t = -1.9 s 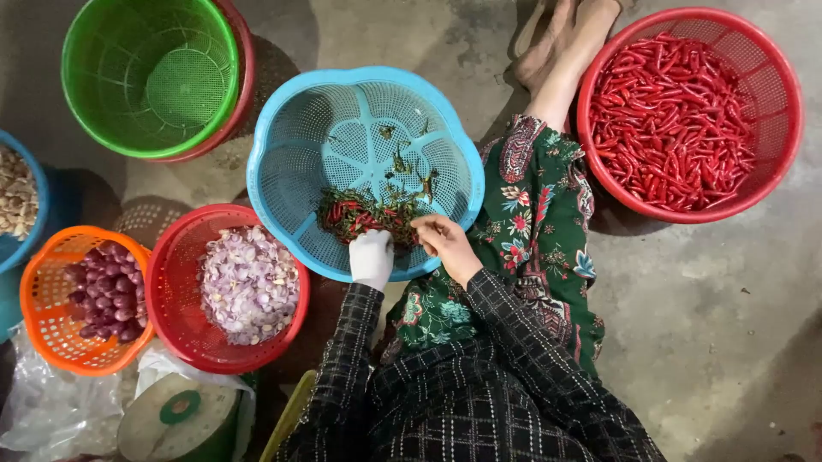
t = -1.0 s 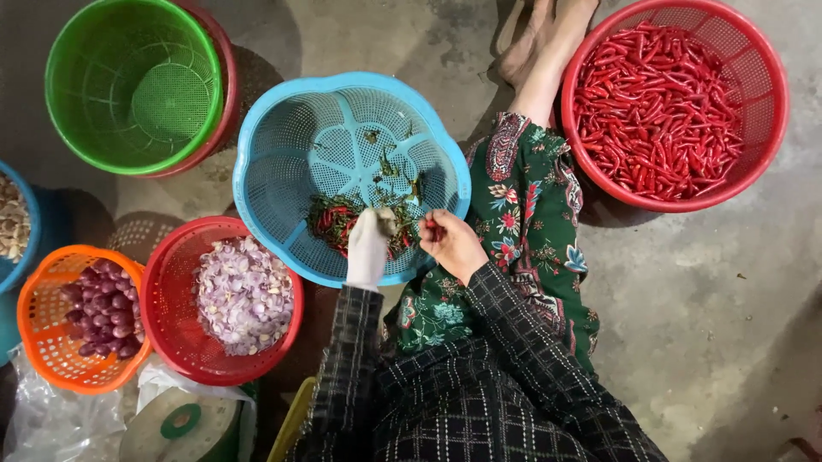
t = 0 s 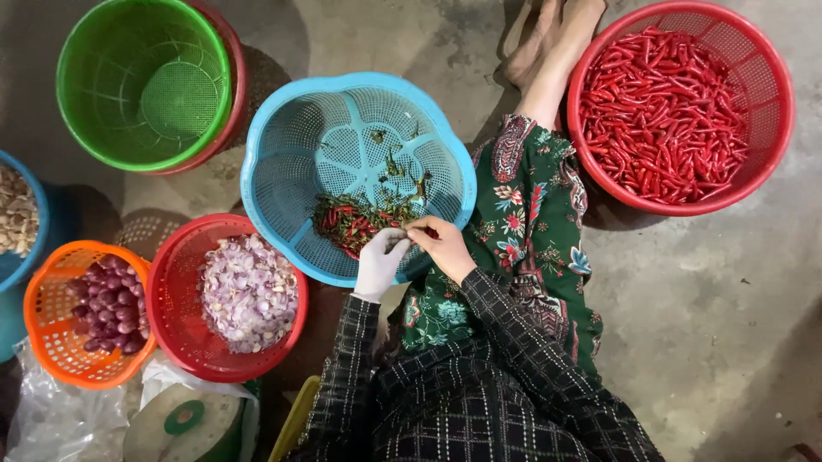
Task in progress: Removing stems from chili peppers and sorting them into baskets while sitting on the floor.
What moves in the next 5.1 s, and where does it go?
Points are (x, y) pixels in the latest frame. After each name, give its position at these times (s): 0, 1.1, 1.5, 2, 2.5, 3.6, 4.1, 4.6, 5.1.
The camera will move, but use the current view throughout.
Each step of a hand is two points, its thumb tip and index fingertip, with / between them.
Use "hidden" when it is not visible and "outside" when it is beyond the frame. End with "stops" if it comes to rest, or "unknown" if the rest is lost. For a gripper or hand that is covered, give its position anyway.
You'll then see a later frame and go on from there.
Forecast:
bunch of red chili peppers: (430, 234) (435, 232) (446, 238) (437, 234) (429, 231) (436, 227) (436, 229) (445, 237) (433, 233)
left hand: (406, 243)/(405, 236) (389, 229)/(387, 222) (411, 253)/(414, 247) (375, 216)/(374, 211) (394, 225)/(398, 217) (403, 230)/(397, 224) (406, 239)/(408, 236) (372, 217)/(367, 215) (400, 235)/(398, 225)
right hand: (409, 233)/(406, 227) (415, 231)/(413, 222) (439, 209)/(435, 219) (434, 216)/(427, 220) (410, 233)/(412, 216) (417, 228)/(417, 213) (411, 227)/(412, 221) (439, 215)/(435, 215) (417, 232)/(416, 218)

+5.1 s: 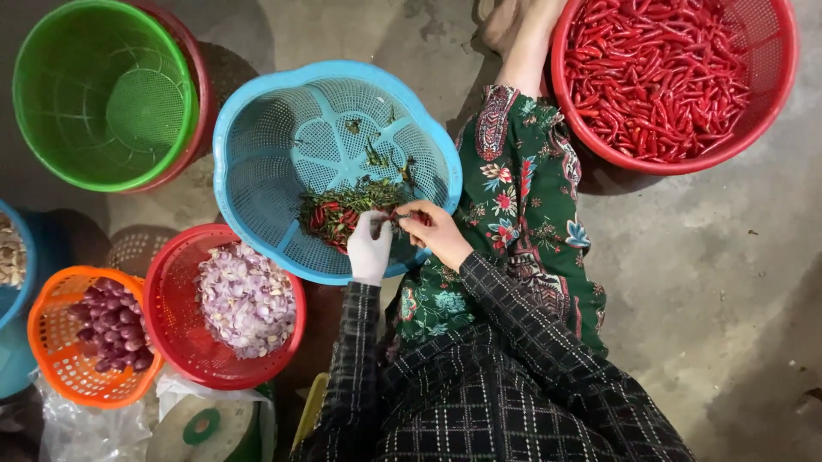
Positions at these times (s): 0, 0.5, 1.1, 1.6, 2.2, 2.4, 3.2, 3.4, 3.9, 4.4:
bunch of red chili peppers: (420, 222) (419, 222) (410, 222) (428, 232) (416, 223) (430, 225) (420, 219) (403, 222) (435, 231) (427, 225)
left hand: (388, 227)/(385, 218) (394, 234)/(397, 241) (395, 237)/(396, 243) (390, 225)/(378, 220) (388, 226)/(396, 232) (392, 223)/(388, 220) (393, 236)/(396, 239) (386, 225)/(390, 232) (391, 216)/(379, 206) (344, 205)/(345, 206)
right hand: (403, 223)/(401, 209) (400, 223)/(400, 218) (412, 204)/(404, 212) (417, 212)/(408, 201) (400, 223)/(399, 221) (420, 204)/(422, 211) (400, 218)/(402, 216) (409, 211)/(408, 213) (420, 205)/(417, 207) (415, 207)/(405, 205)

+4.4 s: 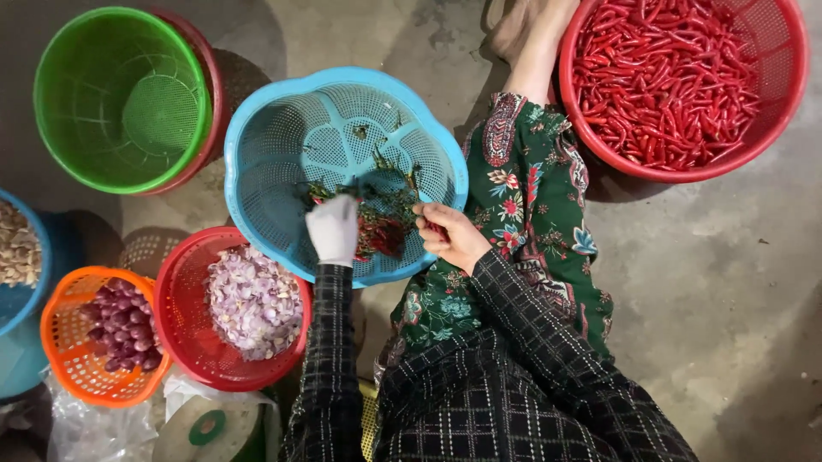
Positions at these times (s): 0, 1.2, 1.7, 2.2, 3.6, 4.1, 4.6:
left hand: (353, 205)/(354, 206) (378, 223)/(382, 216) (401, 230)/(398, 223) (396, 224)/(394, 218) (407, 241)/(406, 234) (425, 240)/(421, 239) (423, 243)/(424, 242)
right hand: (424, 209)/(415, 207) (435, 198)/(431, 207) (413, 220)/(414, 213) (416, 217)/(416, 211) (413, 223)/(414, 227) (433, 197)/(424, 208) (427, 202)/(418, 211)

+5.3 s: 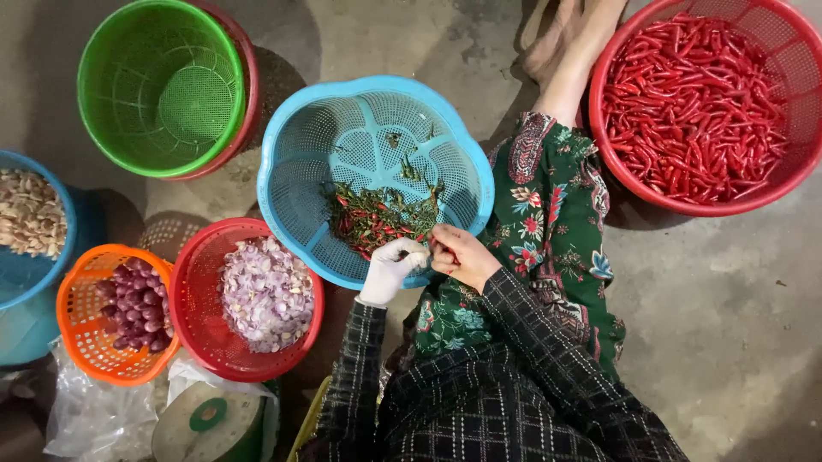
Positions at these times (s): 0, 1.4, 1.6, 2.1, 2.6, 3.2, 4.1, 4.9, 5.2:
bunch of red chili peppers: (439, 246) (448, 252) (541, 223) hidden hidden hidden hidden hidden hidden
left hand: (427, 258)/(425, 253) (419, 246)/(413, 240) (379, 222)/(375, 209) (376, 219)/(368, 216) (409, 250)/(414, 244) (385, 238)/(377, 229) (401, 241)/(399, 236) (367, 218)/(352, 220) (404, 222)/(398, 214)
right hand: (432, 227)/(432, 234) (434, 224)/(433, 237) (542, 187)/(541, 197) (508, 188)/(496, 175) (415, 237)/(414, 231) (428, 232)/(421, 231) (412, 244)/(415, 228) (430, 229)/(420, 232) (423, 233)/(419, 224)

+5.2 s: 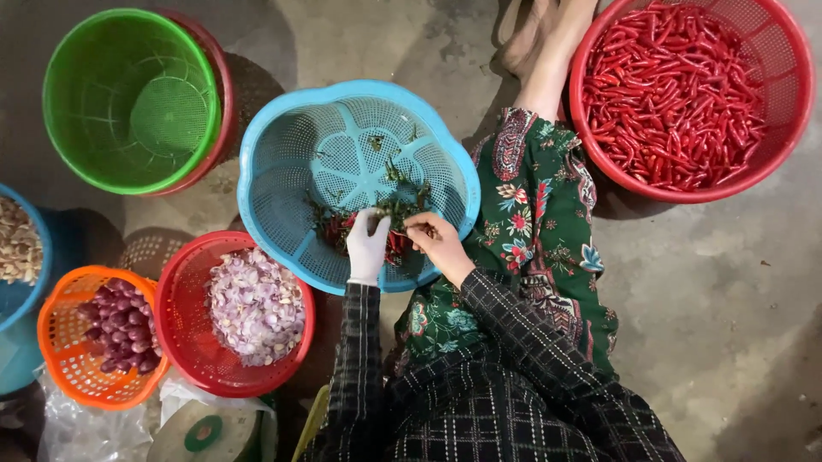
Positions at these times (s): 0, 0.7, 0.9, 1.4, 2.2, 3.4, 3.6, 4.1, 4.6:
bunch of red chili peppers: (426, 232) (417, 240) (422, 236) (411, 246) (418, 239) (410, 250) (418, 247) (422, 236) (419, 246)
left hand: (390, 221)/(384, 213) (395, 241)/(391, 236) (374, 236)/(377, 229) (400, 252)/(405, 255) (373, 232)/(363, 225) (402, 259)/(400, 258) (384, 248)/(391, 248) (387, 235)/(384, 228) (329, 212)/(326, 189)
right hand: (410, 231)/(405, 223) (401, 241)/(403, 234) (404, 234)/(405, 232) (404, 231)/(403, 237) (405, 241)/(400, 235) (403, 238)/(402, 245) (409, 225)/(407, 240) (403, 239)/(404, 225) (412, 228)/(409, 237)

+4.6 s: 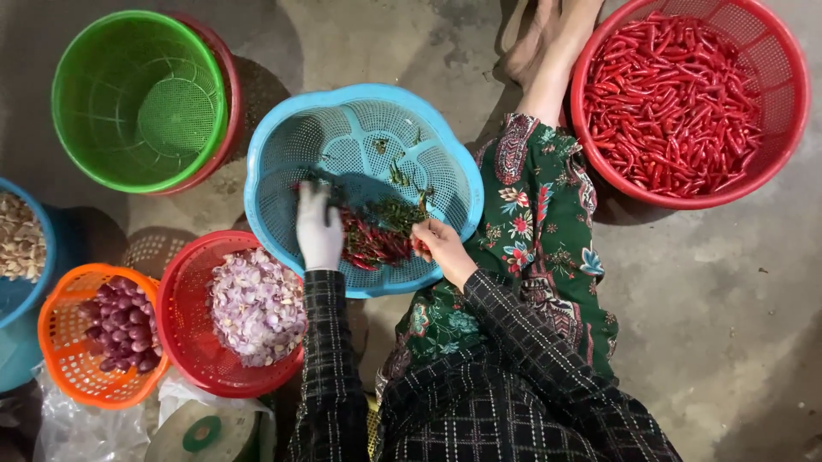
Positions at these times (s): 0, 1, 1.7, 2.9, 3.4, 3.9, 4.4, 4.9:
left hand: (331, 211)/(329, 188) (402, 249)/(400, 239) (359, 223)/(344, 219) (325, 206)/(319, 200) (404, 255)/(401, 258) (340, 223)/(336, 217) (373, 236)/(370, 232) (404, 259)/(403, 260)
right hand: (414, 227)/(411, 236) (402, 239)/(403, 235) (413, 227)/(411, 237) (410, 239)/(402, 239) (404, 241)/(404, 237) (412, 225)/(414, 232) (401, 239)/(401, 236) (409, 232)/(407, 234)

